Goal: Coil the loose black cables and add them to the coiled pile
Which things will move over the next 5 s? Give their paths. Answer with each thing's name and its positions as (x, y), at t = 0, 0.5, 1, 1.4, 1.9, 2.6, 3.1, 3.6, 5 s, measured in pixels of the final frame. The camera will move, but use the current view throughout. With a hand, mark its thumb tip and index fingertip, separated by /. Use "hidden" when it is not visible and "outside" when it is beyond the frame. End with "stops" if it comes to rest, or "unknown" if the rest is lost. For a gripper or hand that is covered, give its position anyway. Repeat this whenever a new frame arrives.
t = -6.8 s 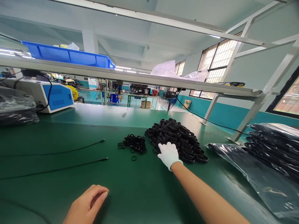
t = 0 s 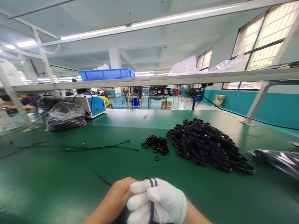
black cable: (153, 190) (150, 186) (152, 189) (150, 186) (143, 205) (141, 208) (142, 205) (145, 198) (155, 212)
right hand: (154, 193)/(135, 189) (146, 183)/(139, 181) (154, 181)/(148, 181) (143, 180)/(138, 175) unknown

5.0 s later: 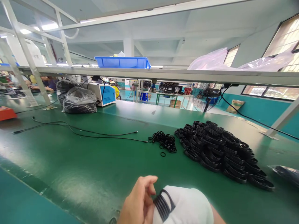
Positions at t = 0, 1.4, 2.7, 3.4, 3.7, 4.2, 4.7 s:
black cable: (164, 204) (150, 188) (146, 187) (152, 187) (154, 184) (155, 170) (148, 180)
small black elastic band: (163, 154) (163, 154) (163, 154) (163, 154) (164, 153) (142, 177) (141, 183)
right hand: outside (139, 213)/(130, 196) (135, 208)/(135, 206) (146, 200)/(136, 191) (155, 210)/(135, 194) (147, 174)/(149, 166) (145, 187)/(145, 181)

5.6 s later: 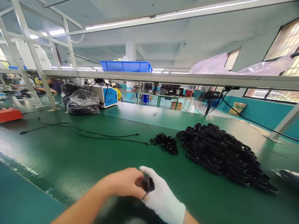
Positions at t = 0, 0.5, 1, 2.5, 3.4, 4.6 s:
black cable: (149, 184) (156, 181) (159, 180) (148, 177) (146, 185) (145, 179)
left hand: (145, 196)/(144, 191) (144, 195)/(150, 204) (154, 179)/(151, 177) (146, 163)/(145, 170) (138, 181)/(147, 176) (137, 173)/(145, 172)
right hand: (144, 199)/(143, 167) (156, 203)/(149, 179) (157, 199)/(150, 176) (141, 188)/(141, 175) (141, 202)/(136, 182) (142, 189)/(139, 177)

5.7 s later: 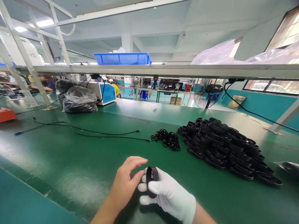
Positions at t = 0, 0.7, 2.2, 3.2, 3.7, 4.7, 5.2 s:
black cable: (152, 179) (151, 179) (152, 169) (191, 132) hidden hidden hidden
black cable: (104, 133) (104, 133) (104, 133) (104, 133) (104, 133) (111, 134) (96, 153)
left hand: (142, 171)/(149, 164) (142, 173)/(152, 171) (140, 161)/(141, 160) (143, 167)/(144, 171) (140, 176)/(143, 177) (130, 131)/(128, 129) (126, 142)/(126, 138)
right hand: (150, 187)/(145, 175) (142, 199)/(143, 179) (151, 180)/(149, 165) (186, 136)/(190, 134) (187, 141)/(189, 143) unknown

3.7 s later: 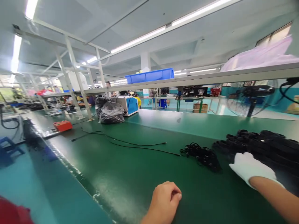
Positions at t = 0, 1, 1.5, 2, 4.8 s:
black cable: (133, 144) (140, 144) (130, 162) (134, 161) (213, 219)
left hand: (177, 195)/(182, 198) (158, 142)/(156, 139) (156, 153)/(154, 149) (161, 174)/(165, 179) (200, 198)/(199, 203)

